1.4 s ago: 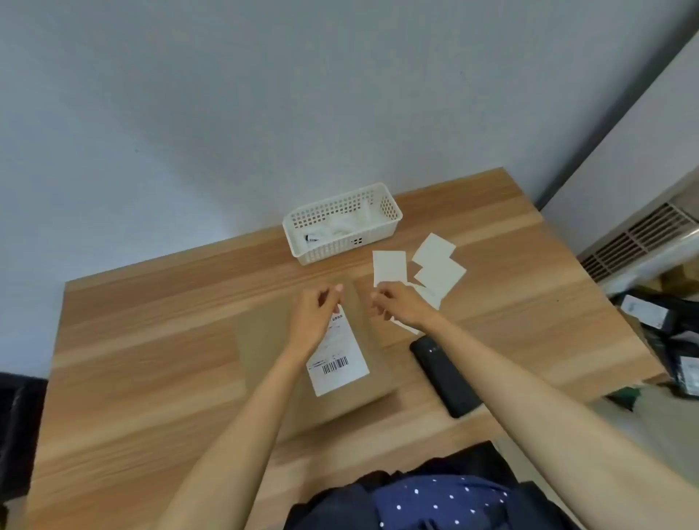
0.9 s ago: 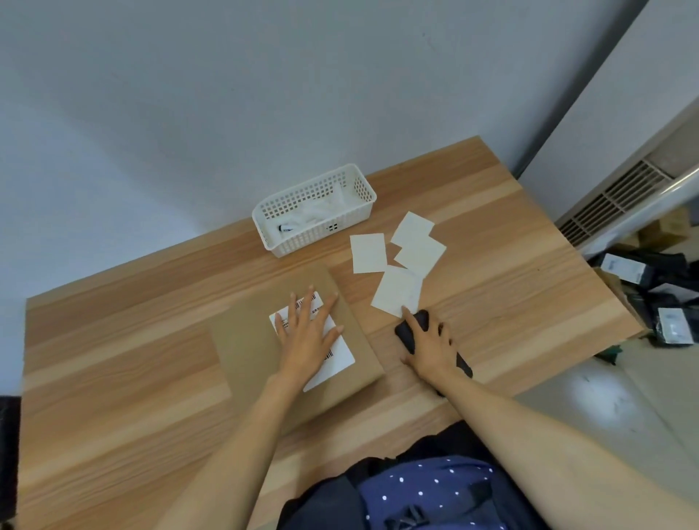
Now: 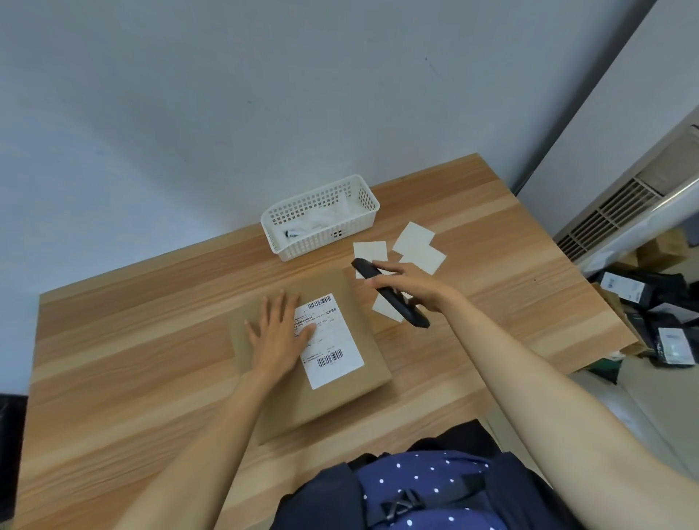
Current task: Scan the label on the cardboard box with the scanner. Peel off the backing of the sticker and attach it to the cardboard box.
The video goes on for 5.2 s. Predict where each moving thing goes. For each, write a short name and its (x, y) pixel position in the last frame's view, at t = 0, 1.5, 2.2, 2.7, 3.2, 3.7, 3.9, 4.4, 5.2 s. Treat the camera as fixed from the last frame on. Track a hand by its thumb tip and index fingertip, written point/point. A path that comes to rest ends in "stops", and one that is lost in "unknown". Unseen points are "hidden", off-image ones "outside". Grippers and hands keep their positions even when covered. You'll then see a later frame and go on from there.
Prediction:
black phone-style scanner: (390, 292) (357, 305) (355, 307) (370, 301) (413, 347) (409, 359) (412, 359) stops
white sticker with red stamp: (390, 305) (390, 305) (390, 305) (390, 305) (390, 305) (390, 305) (390, 305) (390, 305) (389, 289)
left hand: (311, 322)/(293, 292) (323, 328)/(294, 294) (322, 328)/(293, 294) (322, 328)/(292, 293) (322, 328)/(292, 289) (329, 314)/(302, 277) (331, 312)/(305, 276) stops
right hand: (368, 282)/(370, 265) (332, 311)/(355, 305) (335, 312)/(351, 308) (345, 305)/(361, 300) (392, 346)/(405, 301) (386, 359)/(397, 305) (385, 338)/(400, 293) (389, 314)/(397, 272) (396, 309)/(390, 272)

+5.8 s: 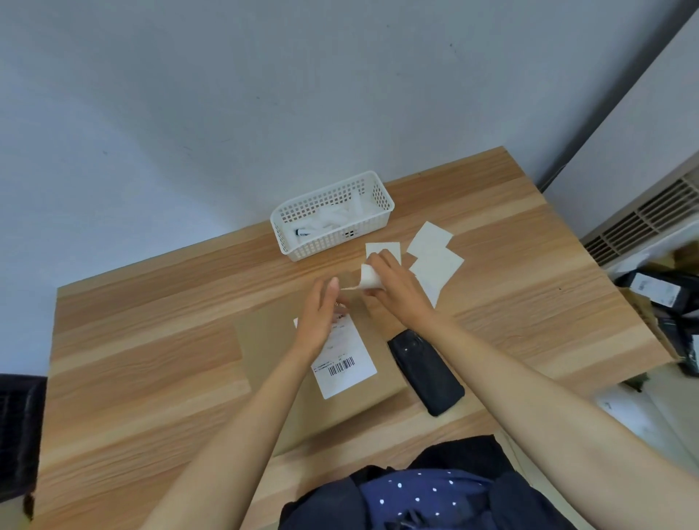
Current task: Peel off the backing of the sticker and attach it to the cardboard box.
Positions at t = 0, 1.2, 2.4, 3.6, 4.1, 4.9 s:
white sticker with red stamp: (366, 279) (300, 315) (305, 355) (293, 323) (281, 306) (299, 316)
plain white sticker sheet: hidden hidden (332, 337) (339, 321) (336, 311) (399, 319)
left hand: (338, 280)/(343, 277) (291, 306)/(284, 302) (320, 304)/(323, 313) (297, 299)/(299, 295) (279, 294)/(281, 290) (298, 296)/(289, 274)
right hand: (367, 290)/(368, 271) (331, 304)/(340, 304) (323, 307)/(325, 296) (345, 294)/(332, 277) (354, 292)/(348, 266) (415, 301)/(414, 273)

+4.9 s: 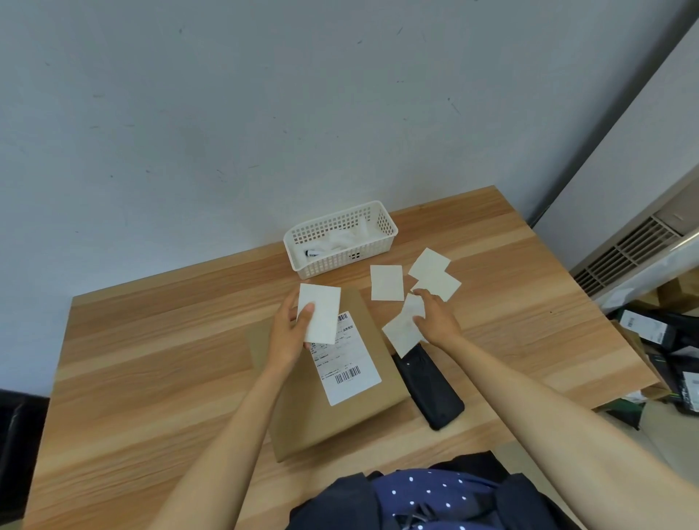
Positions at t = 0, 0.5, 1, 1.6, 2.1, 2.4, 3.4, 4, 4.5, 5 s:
white sticker with red stamp: (318, 314) (335, 314) (335, 333) (326, 358) (327, 355) (329, 353) (342, 307) (321, 287) (303, 287) (298, 280)
translucent sticker backing paper: hidden hidden hidden hidden hidden hidden (353, 324) (359, 316) (370, 309) (353, 255)
left hand: (312, 303)/(304, 284) (325, 300)/(321, 280) (326, 320)/(327, 303) (337, 330)/(338, 338) (339, 327)/(333, 322) (341, 325)/(339, 327) (326, 290)/(330, 297) (299, 277)/(306, 283) (282, 278)/(289, 281) (280, 274)/(287, 276)
right hand: (418, 316)/(417, 291) (351, 304)/(351, 300) (354, 303)/(348, 298) (349, 327)/(347, 330) (349, 327)/(348, 331) (341, 326)/(344, 330) (364, 324)/(366, 327) (378, 327)/(380, 330) (390, 315)/(391, 325) (359, 252)/(359, 255)

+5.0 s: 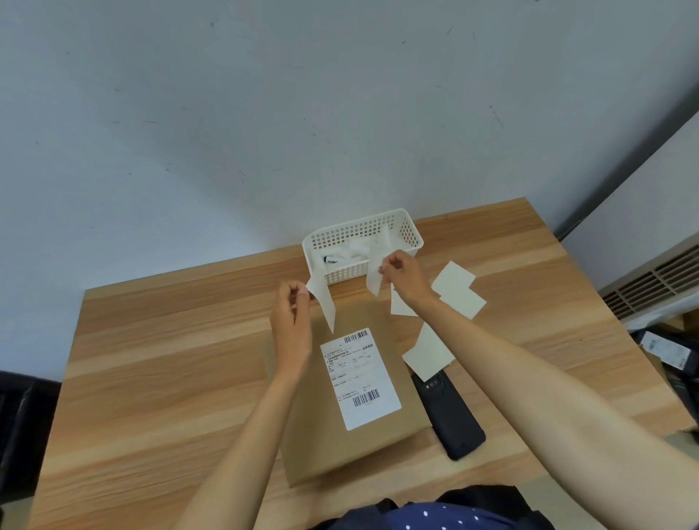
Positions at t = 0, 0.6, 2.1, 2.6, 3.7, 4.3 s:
white sticker with red stamp: (322, 298) (324, 296) (321, 322) (303, 356) (295, 365) (297, 366)
translucent sticker backing paper: (377, 269) (363, 248) stops
left hand: (302, 291)/(310, 294) (304, 288)/(313, 293) (293, 329)/(291, 329) (278, 368)/(279, 379) (277, 377)/(266, 362) (298, 382)/(278, 349)
right hand: (384, 266)/(384, 270) (380, 249)/(371, 239) (345, 327)/(335, 316) (329, 354)/(326, 337) (320, 347)/(308, 328) (310, 393)/(309, 342)

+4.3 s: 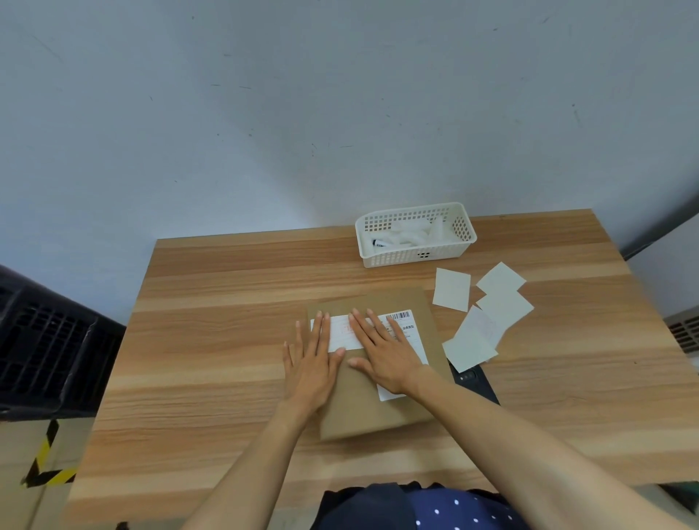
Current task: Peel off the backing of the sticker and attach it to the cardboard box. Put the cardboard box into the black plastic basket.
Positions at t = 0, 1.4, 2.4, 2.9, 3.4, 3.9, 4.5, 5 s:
cardboard box with shipping label: (378, 362) (379, 369) (421, 421) (331, 524) outside outside outside outside
white sticker with red stamp: (340, 332) (340, 339) (365, 416) outside outside hidden hidden hidden
left hand: (340, 347)/(324, 315) (333, 368)/(320, 371) (376, 505)/(336, 462) outside outside unknown
right hand: (351, 358)/(353, 314) (428, 354)/(446, 355) (510, 409)/(490, 368) (437, 474)/(405, 409) outside/(218, 510) outside outside outside

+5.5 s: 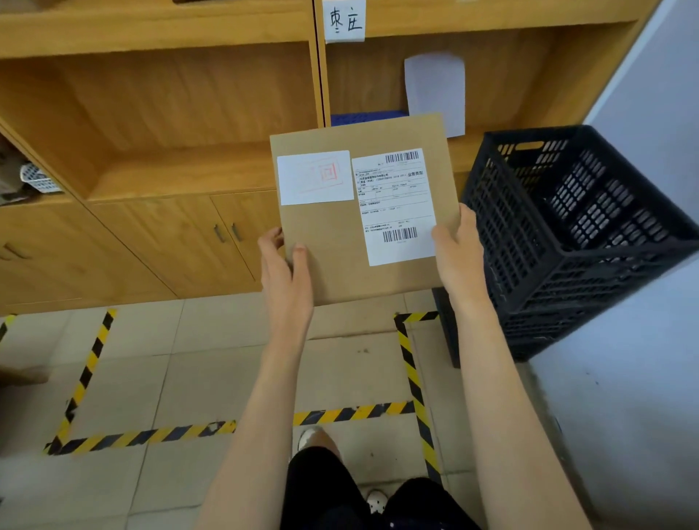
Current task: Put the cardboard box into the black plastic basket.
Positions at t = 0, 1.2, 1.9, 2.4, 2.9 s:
cardboard box with shipping label: (366, 209) (510, 101) (599, 139) (595, 177) (564, 214)
white sticker with red stamp: (315, 177) (492, 69) (594, 110) (592, 156) (568, 196)
left hand: (295, 243)/(280, 227) (456, 97)/(454, 94) (569, 114)/(553, 121) (574, 157)/(557, 161) (559, 190)/(538, 194)
right hand: (437, 227)/(457, 203) (550, 119)/(574, 120) (634, 167)/(646, 178) (636, 200)/(627, 217) (598, 234)/(585, 255)

